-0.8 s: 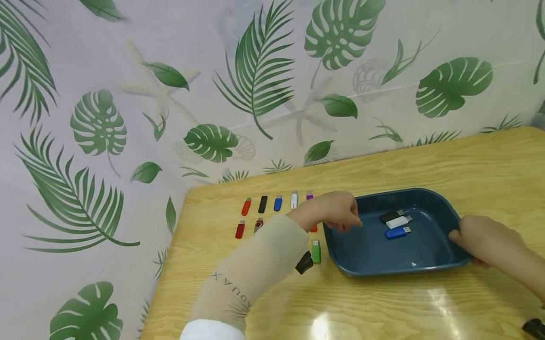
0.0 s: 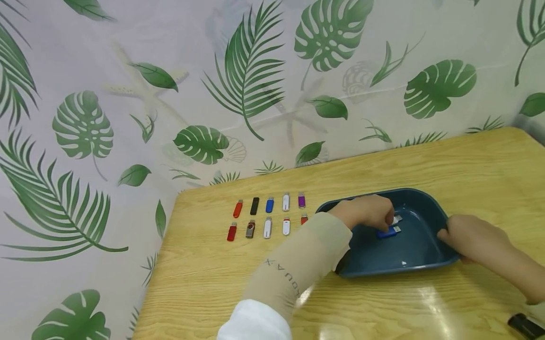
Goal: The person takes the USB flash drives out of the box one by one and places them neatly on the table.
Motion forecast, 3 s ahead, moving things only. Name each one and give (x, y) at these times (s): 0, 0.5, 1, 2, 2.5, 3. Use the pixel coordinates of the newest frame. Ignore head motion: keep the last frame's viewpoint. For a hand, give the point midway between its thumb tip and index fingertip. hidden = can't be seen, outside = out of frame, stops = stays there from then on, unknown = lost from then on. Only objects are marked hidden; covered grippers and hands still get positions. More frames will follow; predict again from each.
blue USB flash drive: (388, 232) (393, 240) (393, 240) (352, 220) (312, 225) (276, 247)
left hand: (385, 225) (389, 234) (387, 233) (350, 217) (319, 220) (288, 239)

